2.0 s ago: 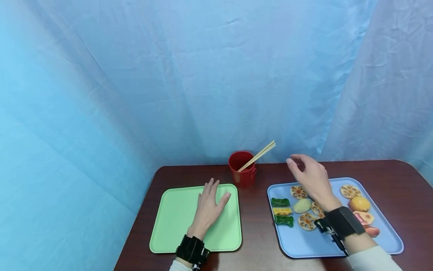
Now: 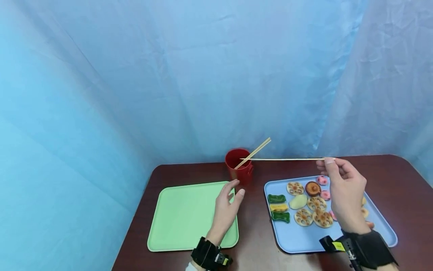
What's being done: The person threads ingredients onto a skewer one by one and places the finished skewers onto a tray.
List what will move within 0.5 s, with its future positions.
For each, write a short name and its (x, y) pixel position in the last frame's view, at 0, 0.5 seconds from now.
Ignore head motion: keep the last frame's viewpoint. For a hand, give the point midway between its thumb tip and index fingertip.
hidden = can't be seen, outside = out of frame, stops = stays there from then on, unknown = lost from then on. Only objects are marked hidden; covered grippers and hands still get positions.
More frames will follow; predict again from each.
wooden skewer: (287, 159) (273, 180)
left hand: (242, 184) (260, 179)
right hand: (325, 160) (311, 181)

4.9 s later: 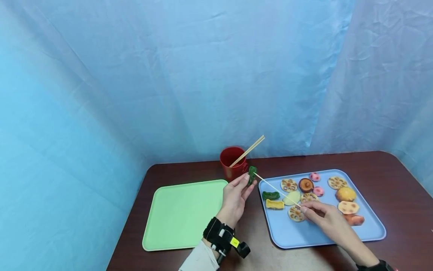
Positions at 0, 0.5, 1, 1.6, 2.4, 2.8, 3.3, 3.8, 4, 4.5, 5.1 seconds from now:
wooden skewer: (285, 196) (284, 198) (281, 197) (271, 194) (267, 193) (271, 184) (265, 186) (252, 190) (250, 193) (247, 195) (245, 194)
green pepper piece: (252, 175) (250, 176) (256, 177) (262, 182) (267, 193) (271, 188) (265, 191) (252, 195) (250, 197) (246, 198) (245, 198)
left hand: (249, 173) (247, 173) (251, 175) (257, 181) (264, 187) (264, 197) (268, 205) (255, 205) (252, 207) (248, 207) (247, 205)
right hand: (300, 207) (301, 211) (297, 210) (282, 206) (268, 201) (271, 194) (265, 198) (280, 195) (279, 197) (274, 205) (274, 208)

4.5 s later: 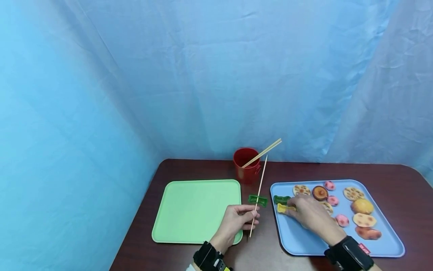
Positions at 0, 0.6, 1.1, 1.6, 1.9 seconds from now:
yellow pepper piece: (285, 209) (283, 212) (287, 208) (294, 193) (296, 185)
right hand: (285, 210) (285, 212) (289, 208) (297, 191) (301, 183)

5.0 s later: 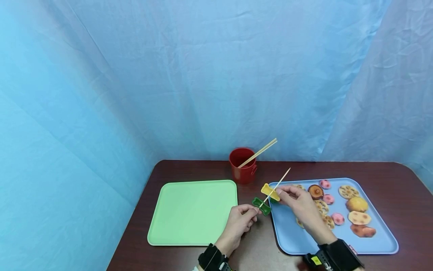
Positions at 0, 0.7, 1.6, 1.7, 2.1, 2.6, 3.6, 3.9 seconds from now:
yellow pepper piece: (271, 193) (267, 198) (261, 195) stops
green pepper piece: (279, 199) (279, 199) (279, 199) (279, 199) (277, 199) (278, 203) (284, 189) (288, 179)
right hand: (277, 188) (273, 194) (283, 188) (282, 191) (278, 196) (281, 202) (288, 189) (294, 178)

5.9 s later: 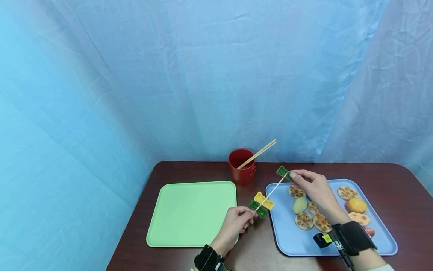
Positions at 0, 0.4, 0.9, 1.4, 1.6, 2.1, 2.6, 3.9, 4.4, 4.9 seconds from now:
wooden skewer: (263, 202) (264, 202) (265, 202) (266, 202) (266, 202) (250, 195) (219, 194) (165, 211) (163, 212) (169, 187)
green pepper piece: (258, 209) (259, 208) (260, 208) (262, 209) (261, 209) (245, 203) (216, 201) (166, 211) stops
yellow pepper piece: (264, 201) (265, 200) (266, 200) (267, 201) (266, 201) (251, 195) (220, 192) (167, 203) stops
green pepper piece: (285, 173) (283, 178) (277, 187) (273, 194) (272, 194) (256, 188) (224, 183) (169, 195) stops
left hand: (257, 214) (258, 213) (259, 213) (260, 214) (260, 214) (245, 207) (216, 204) (168, 218) (164, 221) (180, 195)
right hand: (292, 173) (289, 177) (282, 186) (279, 193) (279, 192) (288, 188) (291, 188) (292, 191) stops

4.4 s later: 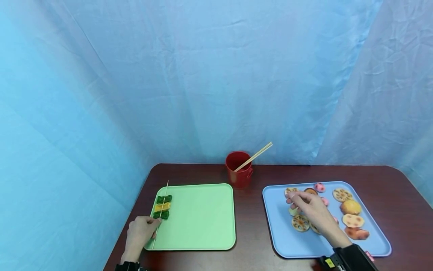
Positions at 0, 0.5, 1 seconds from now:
wooden skewer: (160, 215) (166, 189) (166, 189)
left hand: (161, 224) (177, 197) (213, 194)

